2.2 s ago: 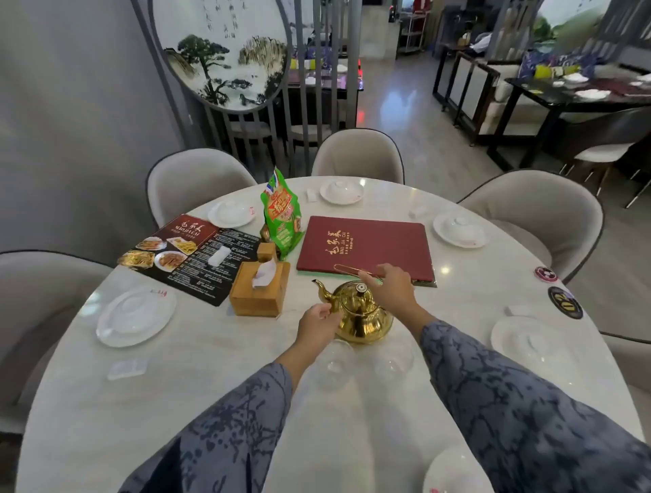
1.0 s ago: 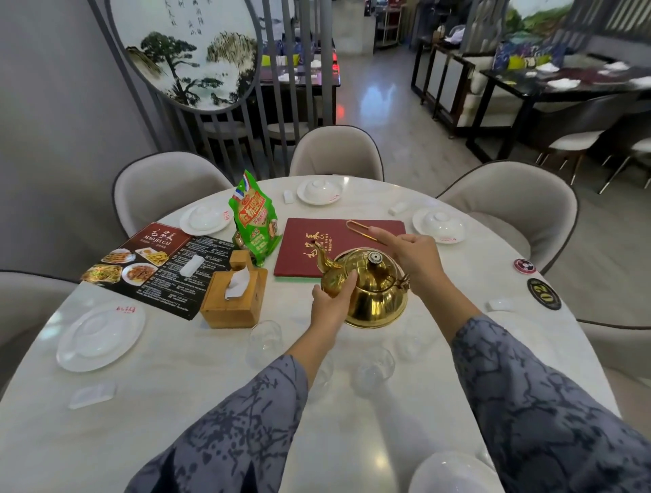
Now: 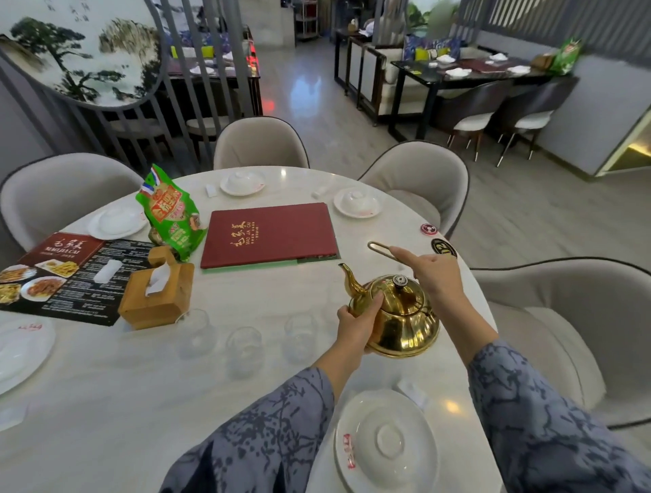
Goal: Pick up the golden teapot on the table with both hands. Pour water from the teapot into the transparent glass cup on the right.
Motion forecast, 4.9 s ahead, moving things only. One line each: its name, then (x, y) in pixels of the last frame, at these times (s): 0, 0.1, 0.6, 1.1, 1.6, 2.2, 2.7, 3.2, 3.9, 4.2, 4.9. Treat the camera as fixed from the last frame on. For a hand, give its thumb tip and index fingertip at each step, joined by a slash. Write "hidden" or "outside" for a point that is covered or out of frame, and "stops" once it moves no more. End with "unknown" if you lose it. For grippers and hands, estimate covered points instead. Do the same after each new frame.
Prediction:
golden teapot: (397, 315) (399, 317) (401, 323) (398, 318) (403, 312) (405, 310) (407, 306) (408, 306) (405, 309) (399, 319) (402, 331)
left hand: (381, 294)/(354, 307) (384, 296)/(359, 309) (385, 301)/(372, 318) (385, 298)/(382, 318) (385, 292)/(381, 317) (387, 292)/(386, 317) (386, 287)/(389, 314) (386, 286)/(391, 314) (386, 288)/(384, 316) (389, 295)/(381, 320) (387, 303)/(373, 319)
right hand: (389, 246)/(410, 273) (391, 251)/(414, 276) (382, 261)/(407, 283) (367, 257)/(391, 273) (362, 255)/(385, 265) (362, 253)/(385, 259) (360, 250)/(381, 255) (360, 249)/(380, 252) (362, 250)/(382, 258) (369, 254)/(391, 267) (391, 265)/(408, 295)

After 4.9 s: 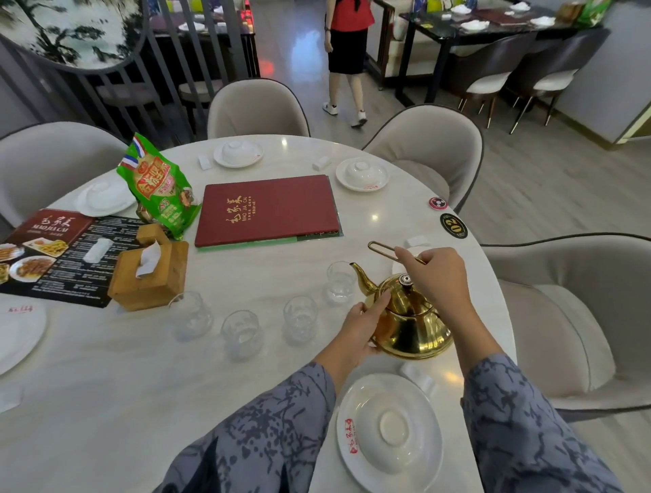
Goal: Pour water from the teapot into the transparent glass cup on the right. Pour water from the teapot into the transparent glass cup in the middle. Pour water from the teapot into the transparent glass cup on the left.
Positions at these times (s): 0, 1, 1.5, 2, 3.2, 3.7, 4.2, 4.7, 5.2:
golden teapot: (409, 318) (367, 349) (367, 334) (368, 326) (372, 321) (367, 343) (367, 355) (314, 370) (294, 367)
left hand: (393, 288)/(377, 303) (346, 321)/(351, 345) (342, 313)/(356, 339) (340, 308)/(356, 333) (341, 305)/(359, 332) (348, 320)/(353, 340) (344, 330)/(343, 342) (287, 344)/(296, 362) (266, 345)/(286, 367)
right hand: (398, 247)/(417, 280) (327, 275)/(345, 282) (313, 268)/(330, 269) (305, 265)/(320, 265) (308, 264)/(320, 263) (327, 273)/(347, 285) (333, 278)/(362, 306) (271, 290)/(290, 313) (235, 295)/(246, 306)

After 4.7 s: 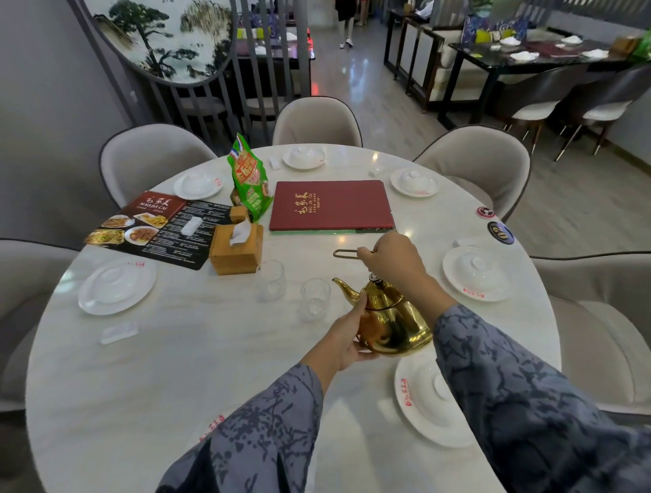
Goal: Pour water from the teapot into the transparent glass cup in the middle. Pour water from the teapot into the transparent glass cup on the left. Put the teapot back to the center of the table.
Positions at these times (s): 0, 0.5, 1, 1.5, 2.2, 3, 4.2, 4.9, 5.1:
golden teapot: (392, 315) (374, 313) (370, 306) (372, 302) (375, 295) (368, 310) (341, 279) (325, 251) (324, 248)
left hand: (370, 294)/(371, 314) (351, 294)/(360, 320) (347, 289)/(359, 315) (346, 286)/(361, 314) (349, 281)/(362, 308) (348, 289)/(356, 316) (314, 258)/(322, 280) (305, 245)/(317, 259) (303, 244)/(314, 260)
right hand: (363, 249)/(380, 265) (331, 252)/(344, 259) (325, 250)/(333, 252) (323, 248)/(330, 250) (326, 244)/(327, 247) (328, 249)/(340, 255) (302, 214)/(320, 229) (274, 212)/(290, 214) (269, 212)/(284, 212)

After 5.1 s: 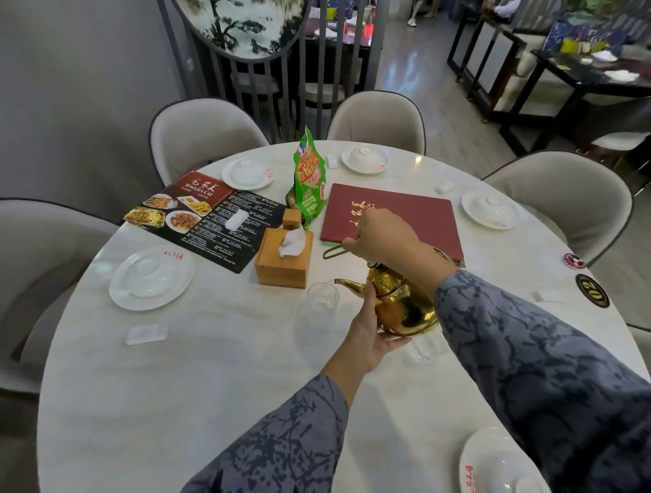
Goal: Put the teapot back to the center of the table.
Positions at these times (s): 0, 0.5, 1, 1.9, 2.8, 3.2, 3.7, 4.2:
golden teapot: (406, 295) (406, 290) (406, 289) (409, 287) (419, 288) (404, 265) (387, 275) (386, 275)
left hand: (379, 283)/(384, 300) (379, 280)/(387, 295) (380, 279)/(387, 295) (383, 277)/(389, 291) (400, 276)/(388, 292) (393, 253)/(363, 267) (378, 263)/(347, 271) (378, 272)/(359, 273)
right hand: (345, 238)/(367, 244) (342, 237)/(361, 241) (341, 238)/(357, 241) (345, 236)/(361, 240) (393, 225)/(411, 250) (405, 201)/(418, 230) (392, 228)/(409, 249) (390, 231)/(404, 252)

